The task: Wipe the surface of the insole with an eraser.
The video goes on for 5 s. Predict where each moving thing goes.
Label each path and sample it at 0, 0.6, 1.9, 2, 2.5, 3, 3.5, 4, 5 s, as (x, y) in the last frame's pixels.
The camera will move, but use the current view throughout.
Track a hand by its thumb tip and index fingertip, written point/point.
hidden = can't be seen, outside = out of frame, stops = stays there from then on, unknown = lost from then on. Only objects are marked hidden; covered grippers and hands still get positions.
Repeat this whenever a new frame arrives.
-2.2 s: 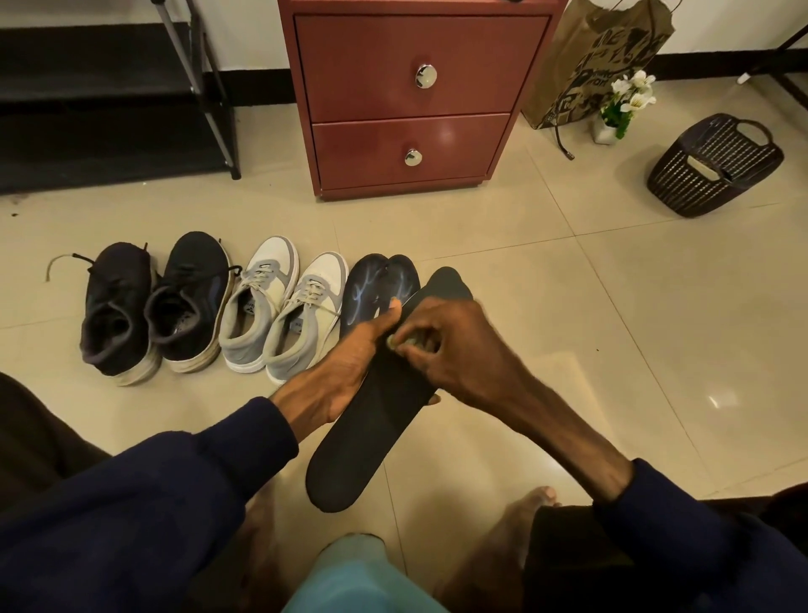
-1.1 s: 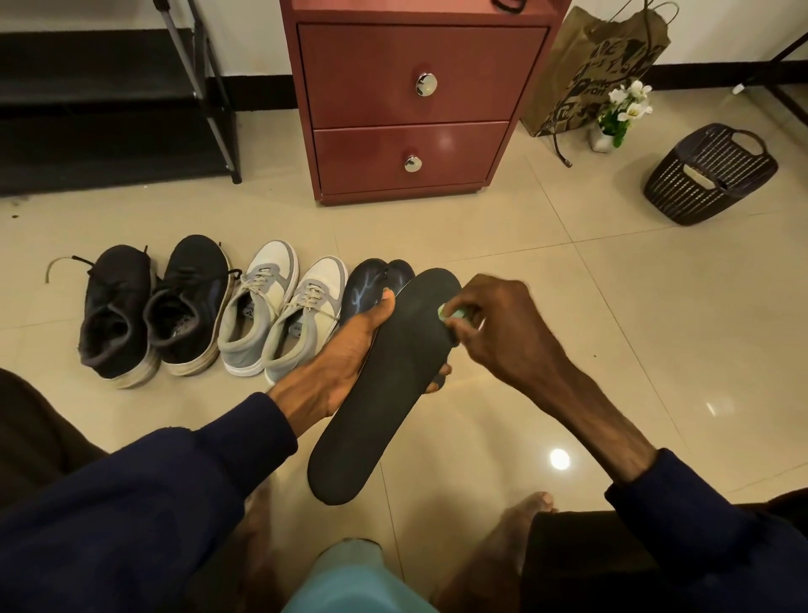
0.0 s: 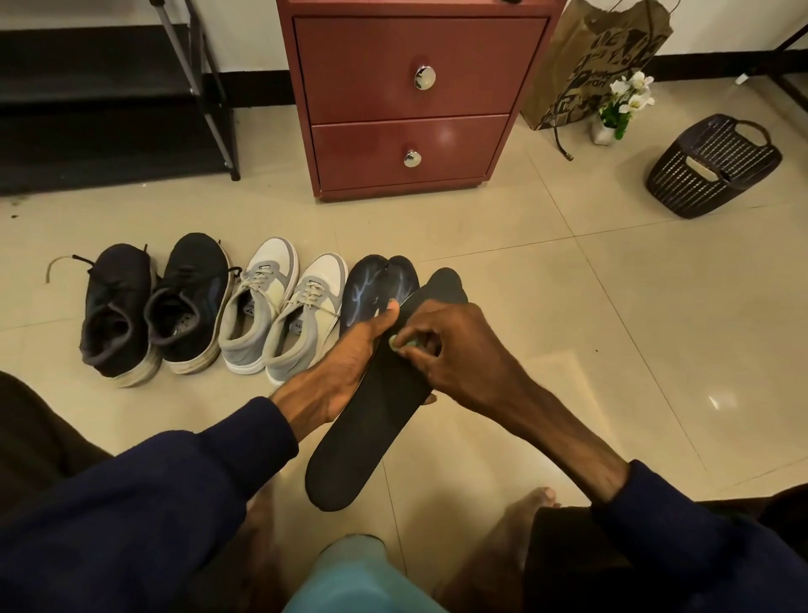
plain black insole with cream underside: (383, 394) (389, 380) (399, 364) (408, 365) (411, 354) (409, 344) (401, 304) (385, 295) (391, 300)
small green eraser: (399, 343) (458, 300) (425, 316) (448, 298) (437, 298) (426, 315) (387, 360) (375, 391) (404, 344)
left hand: (402, 301)/(435, 328) (392, 294)/(443, 327) (401, 292)/(438, 314) (400, 301)/(443, 323) (402, 298)/(437, 321) (398, 294)/(431, 313) (369, 271)/(414, 296) (348, 263)/(398, 287) (374, 280)/(391, 296)
right hand: (403, 350)/(395, 340) (460, 308)/(454, 299) (434, 319)/(428, 309) (450, 305)/(447, 295) (434, 316)/(430, 302) (429, 325)/(424, 313) (383, 387)/(377, 373) (380, 401)/(371, 390) (411, 355)/(404, 346)

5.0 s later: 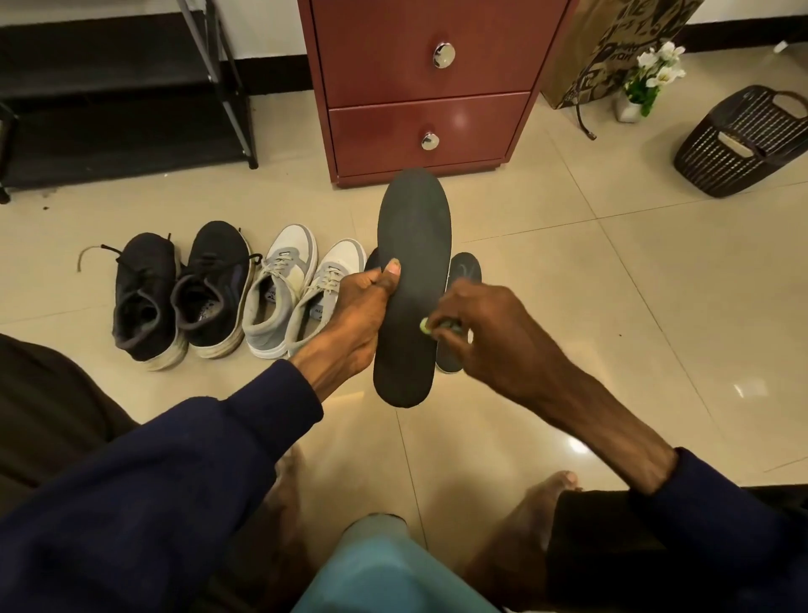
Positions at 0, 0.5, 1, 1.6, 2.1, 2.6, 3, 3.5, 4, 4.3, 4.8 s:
plain black insole with cream underside: (414, 283) (397, 286) (419, 295) (445, 324) (405, 286) (425, 294) (429, 287) (426, 285) (416, 272) (433, 289) (431, 326)
small green eraser: (429, 326) (403, 364) (428, 310) (517, 235) (422, 313) (419, 302) (403, 362) (401, 369) (427, 338) (450, 293) (449, 297)
left hand: (397, 263)/(414, 279) (383, 263)/(396, 271) (411, 274)/(428, 290) (438, 299)/(443, 329) (394, 264)/(407, 272) (434, 262)/(460, 284) (409, 264)/(456, 283) (401, 265)/(450, 278) (393, 252)/(436, 262) (412, 267)/(447, 270) (436, 276)/(472, 298)
right hand: (436, 337)/(429, 328) (412, 371)/(404, 359) (437, 324)/(432, 306) (517, 239)/(516, 230) (427, 327)/(427, 308) (424, 314)/(420, 295) (400, 371)/(392, 358) (405, 372)/(397, 360) (430, 345)/(420, 334) (453, 309)/(447, 301) (451, 302)/(444, 291)

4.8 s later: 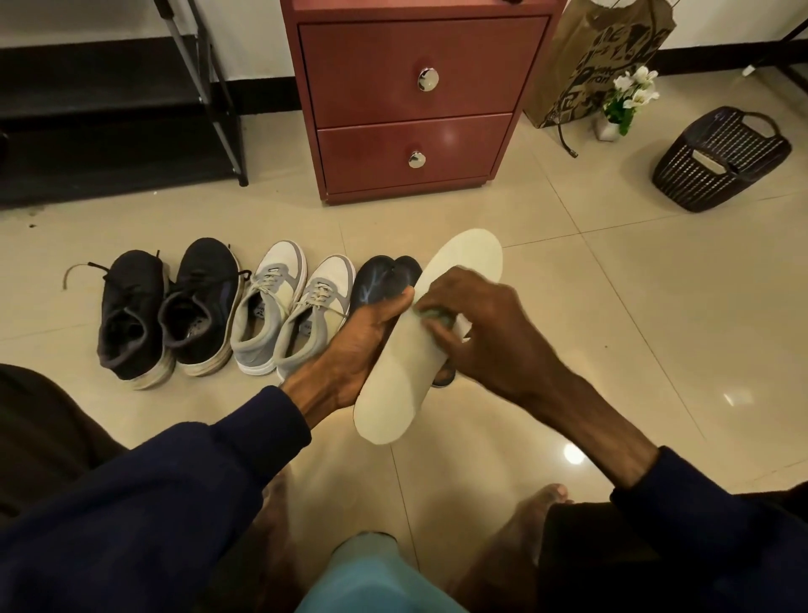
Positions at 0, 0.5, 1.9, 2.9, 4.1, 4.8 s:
plain black insole with cream underside: (415, 341) (421, 340) (414, 304) (403, 304) (441, 349) (424, 358)
small green eraser: (432, 313) (463, 270) (365, 383) (399, 339) (514, 256) (438, 300)
left hand: (419, 292)/(455, 313) (426, 303)/(467, 324) (388, 276)/(429, 289) (395, 271)/(430, 287) (438, 355)/(436, 300) (426, 305)/(462, 305)
right hand: (433, 318)/(427, 307) (482, 268)/(476, 257) (382, 379)/(375, 364) (395, 351)/(397, 332) (515, 261)/(509, 252) (435, 308)/(430, 295)

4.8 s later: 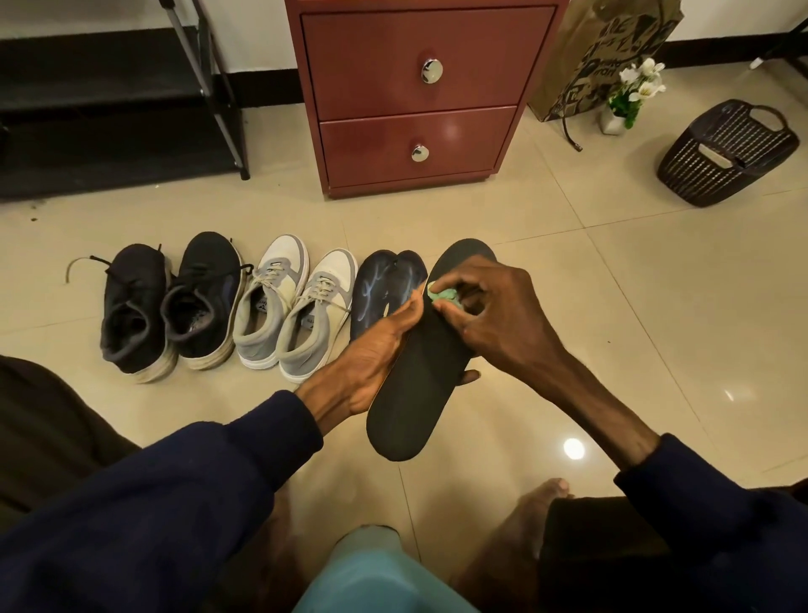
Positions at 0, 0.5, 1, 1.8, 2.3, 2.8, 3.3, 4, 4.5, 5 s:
plain black insole with cream underside: (428, 353) (423, 342) (429, 342) (435, 344) (427, 327) (429, 334) (417, 323) (433, 350) (431, 344) (422, 320)
small green eraser: (443, 294) (420, 318) (459, 276) (499, 248) (478, 266) (464, 277) (434, 324) (500, 255) (491, 262) (424, 316)
left hand: (431, 299)/(467, 300) (419, 288)/(455, 308) (426, 294)/(463, 316) (426, 296)/(466, 319) (415, 286)/(465, 310) (423, 289)/(466, 312) (404, 278)/(435, 289) (434, 299)/(465, 325) (427, 296)/(464, 321) (411, 274)/(444, 290)
right hand: (440, 303)/(435, 289) (429, 328)/(423, 313) (469, 285)/(459, 275) (500, 253)/(494, 244) (483, 281)/(475, 271) (469, 290)/(465, 277) (434, 346)/(427, 333) (502, 262)/(498, 250) (485, 278)/(479, 268) (425, 329)/(418, 317)

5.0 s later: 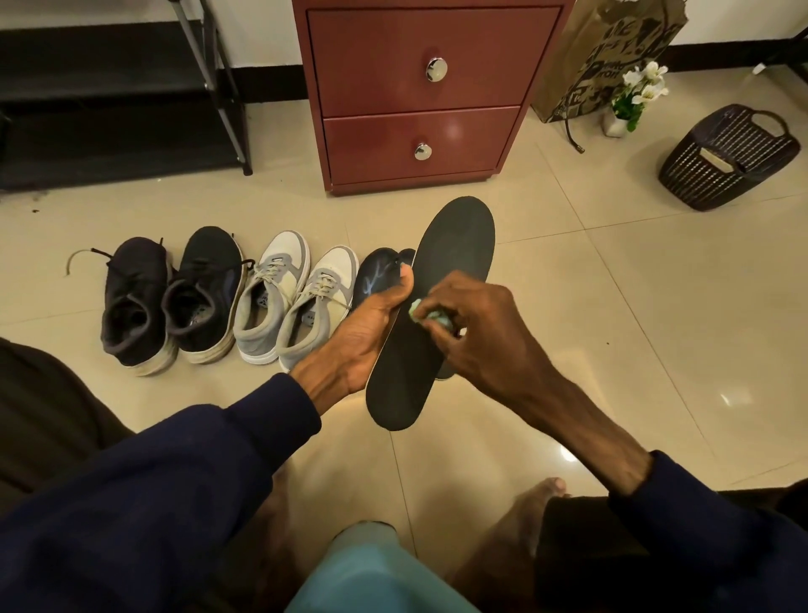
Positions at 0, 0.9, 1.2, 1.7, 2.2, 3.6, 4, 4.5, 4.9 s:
plain black insole with cream underside: (423, 316) (416, 273) (416, 268) (420, 289) (477, 333) (494, 339) stops
black insole with white scribbles: (446, 370) (446, 370) (446, 370) (446, 370) (446, 370) (492, 292) (490, 164) (396, 198) (425, 212)
small green eraser: (425, 312) (392, 363) (398, 369) (417, 361) (511, 338) (496, 320) (458, 219) (416, 232) (402, 292)
left hand: (413, 271)/(446, 287) (388, 262)/(435, 280) (380, 259)/(427, 280) (394, 278)/(434, 295) (470, 338)/(477, 330) (470, 338)/(466, 315) (417, 184)/(469, 218) (375, 224)/(423, 234) (392, 248)/(435, 259)
right hand: (426, 325)/(420, 313) (406, 368)/(396, 359) (406, 379)/(396, 371) (428, 361)/(420, 356) (505, 342)/(509, 341) (492, 324)/(494, 314) (461, 229)/(455, 207) (417, 256)/(415, 225) (411, 314)/(406, 300)

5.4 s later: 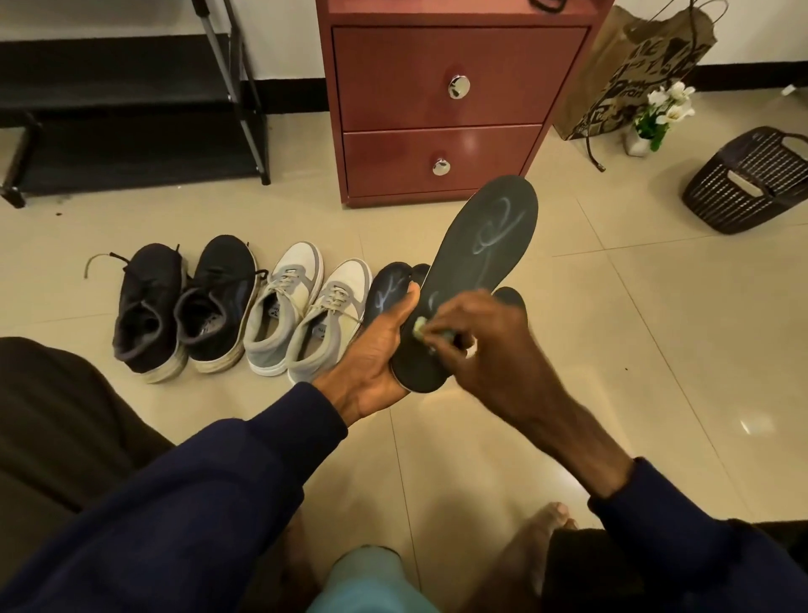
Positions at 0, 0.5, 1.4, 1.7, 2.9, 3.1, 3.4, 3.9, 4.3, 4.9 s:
black insole with white scribbles: (462, 278) (463, 302) (469, 321) (465, 329) (434, 280) (430, 274) (430, 275) (464, 308) (472, 324) (478, 326)
small green eraser: (424, 329) (464, 305) (459, 329) (475, 309) (436, 356) (448, 343) (444, 347) (465, 324) (472, 318) (439, 353)
left hand: (423, 289)/(460, 300) (433, 303)/(468, 318) (437, 316)/(468, 333) (435, 314)/(468, 330) (388, 290)/(435, 298) (387, 285)/(434, 292) (389, 285)/(431, 292) (423, 306)/(456, 314) (432, 315)/(463, 329) (435, 322)/(461, 339)
right hand: (429, 343)/(425, 331) (460, 309)/(463, 299) (452, 337)/(454, 328) (466, 318)/(467, 309) (421, 374)/(425, 360) (439, 349)/(444, 339) (436, 356)/(439, 346) (450, 335)/(456, 317) (458, 333)/(459, 324) (439, 355)/(440, 342)

